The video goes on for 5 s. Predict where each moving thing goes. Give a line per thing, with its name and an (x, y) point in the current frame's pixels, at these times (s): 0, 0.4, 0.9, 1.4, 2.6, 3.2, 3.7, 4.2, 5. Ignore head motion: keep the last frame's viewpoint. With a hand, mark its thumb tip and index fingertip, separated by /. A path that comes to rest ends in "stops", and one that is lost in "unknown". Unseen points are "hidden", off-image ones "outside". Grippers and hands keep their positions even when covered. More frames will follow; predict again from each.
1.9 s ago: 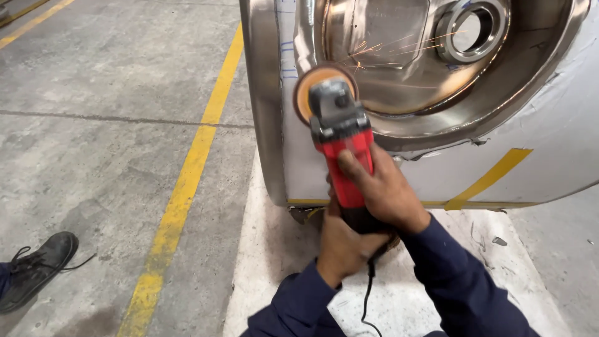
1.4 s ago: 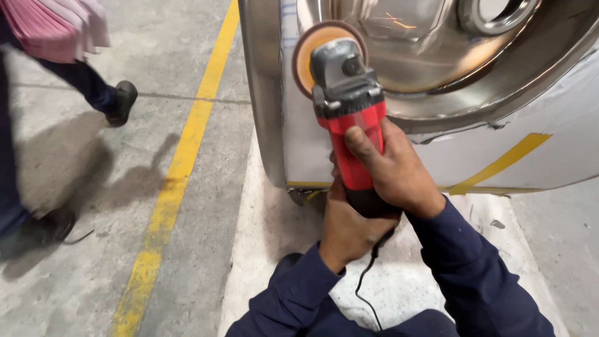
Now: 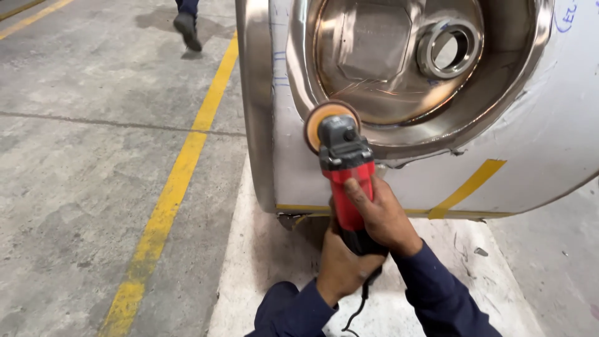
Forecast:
red and black angle grinder: (348, 173) (320, 72) (334, 167) (362, 203) (343, 187) (411, 205) (363, 193) (339, 170) (489, 186)
left hand: (387, 247)/(364, 207) (358, 168)/(341, 139) (378, 237)/(350, 199) (401, 270)/(381, 231) (385, 255)/(364, 215) (430, 280)/(413, 233) (386, 267)/(371, 225) (380, 235)/(355, 197) (504, 267)/(495, 234)
right hand: (350, 182)/(343, 180) (323, 64)/(302, 87) (333, 178)/(328, 175) (361, 215)/(355, 205) (338, 197)/(336, 188) (407, 215)/(397, 211) (363, 201)/(354, 194) (340, 182)/(337, 174) (486, 196)/(483, 184)

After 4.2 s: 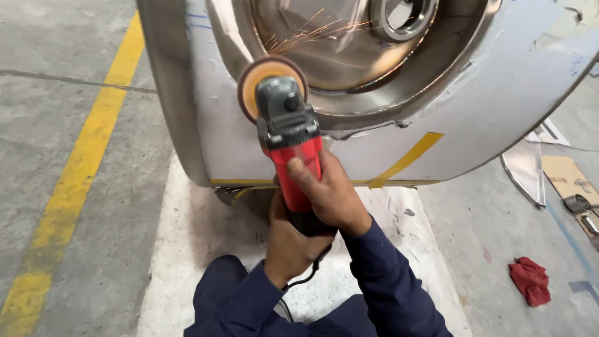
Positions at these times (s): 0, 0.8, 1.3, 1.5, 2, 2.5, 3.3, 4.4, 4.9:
red and black angle grinder: (292, 148) (441, 163) (489, 130) (490, 121) (452, 151) (488, 114) (483, 117) (451, 146) (443, 151)
left hand: (337, 222)/(311, 178) (447, 240)/(442, 208) (494, 208)/(481, 160) (500, 201)/(486, 161) (485, 213)/(471, 185) (518, 185)/(505, 158) (515, 186)/(502, 159) (484, 205)/(473, 179) (483, 209)/(468, 181)
right hand: (294, 163)/(289, 151) (442, 175)/(437, 161) (464, 146)/(499, 124) (469, 133)/(510, 119) (448, 167)/(481, 138) (475, 135)/(507, 106) (471, 136)/(506, 107) (448, 164)/(480, 133) (443, 169)/(473, 135)

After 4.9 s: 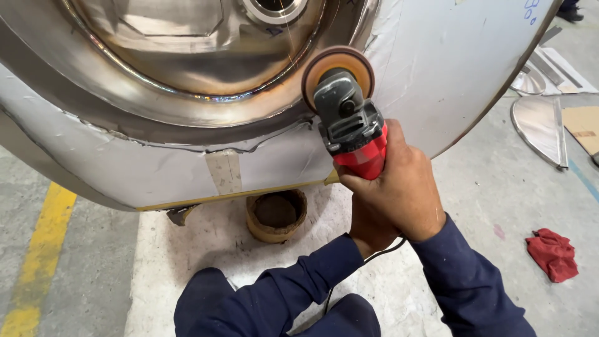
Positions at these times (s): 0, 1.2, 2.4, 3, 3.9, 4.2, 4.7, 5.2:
red and black angle grinder: (356, 142) (400, 95) (416, 57) (372, 134) (378, 133) (371, 141) (361, 148) (406, 89)
left hand: (421, 206)/(402, 172) (458, 179)/(441, 147) (469, 157)/(454, 148) (438, 199)/(425, 168) (432, 211)/(421, 178) (432, 211)/(414, 173) (427, 215)/(415, 179) (455, 182)/(442, 160)
right hand: (345, 169)/(375, 121) (374, 127)/(416, 82) (390, 96)/(440, 45) (358, 162)/(391, 114) (350, 157)/(384, 119) (350, 167)/(382, 122) (346, 173)/(378, 127) (370, 118)/(408, 81)

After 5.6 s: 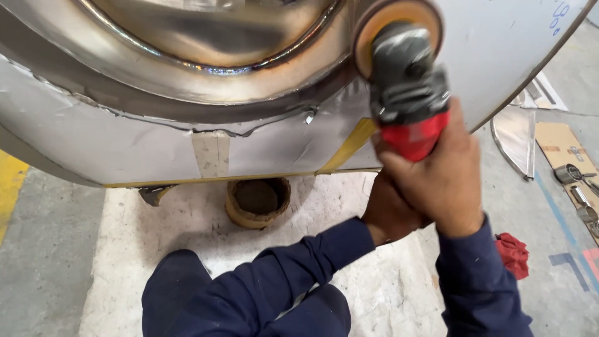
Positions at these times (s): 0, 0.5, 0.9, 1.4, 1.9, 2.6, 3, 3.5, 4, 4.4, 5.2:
red and black angle grinder: (411, 115) (382, 146) (383, 141) (377, 145) (373, 149) (372, 151) (439, 69) (400, 127) (422, 91) (420, 89) (424, 73)
left hand: (445, 209)/(436, 170) (427, 222)/(419, 188) (428, 220)/(418, 187) (422, 223)/(412, 186) (427, 221)/(415, 182) (424, 223)/(416, 192) (478, 166)/(465, 159) (482, 176)/(470, 159) (474, 174)/(466, 160) (469, 171)/(455, 137) (466, 167)/(453, 157)
right hand: (375, 143)/(420, 109) (357, 160)/(397, 126) (356, 161)/(396, 125) (353, 168)/(395, 133) (354, 169)/(395, 130) (363, 174)/(400, 124) (412, 106)/(466, 52) (391, 156)/(428, 104) (407, 123)/(450, 76) (401, 121)/(444, 69) (401, 102)/(449, 47)

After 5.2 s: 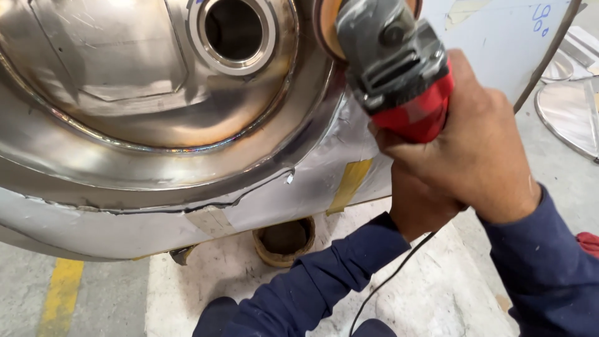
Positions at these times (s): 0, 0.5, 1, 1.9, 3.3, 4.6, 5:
red and black angle grinder: (405, 94) (358, 189) (406, 75) (413, 191) (395, 82) (376, 160) (400, 116)
left hand: (483, 186)/(465, 176) (451, 243)/(438, 203) (479, 171)/(462, 142) (458, 218)/(474, 202) (474, 154)/(466, 130) (474, 182)/(465, 159) (475, 181)/(461, 161)
right hand: (377, 136)/(419, 68) (357, 222)/(380, 156) (392, 130)/(440, 67) (358, 257)/(408, 206) (400, 123)/(448, 12) (376, 186)/(407, 110) (394, 154)/(441, 53)

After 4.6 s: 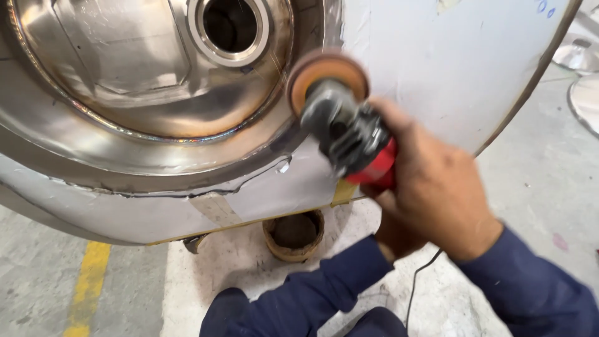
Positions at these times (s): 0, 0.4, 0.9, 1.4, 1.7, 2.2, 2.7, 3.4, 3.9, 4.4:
red and black angle grinder: (363, 154) (384, 112) (395, 81) (336, 174) (356, 155) (399, 44) (365, 134) (332, 224) (387, 152) (441, 15)
left hand: (463, 177)/(454, 155) (464, 176)/(450, 156) (478, 158)/(468, 139) (419, 221)/(426, 197) (443, 212)/(431, 178) (482, 136)/(472, 116) (441, 189)/(427, 153) (412, 256)/(412, 227) (443, 209)/(441, 190) (513, 113)/(503, 71)
right hand: (359, 178)/(379, 106) (374, 148)/(402, 54) (380, 117)/(413, 19) (343, 205)/(346, 125) (356, 184)/(369, 109) (391, 84)/outside (363, 163)/(387, 90) (338, 260)/(359, 184) (383, 185)/(417, 106) (409, 58)/outside

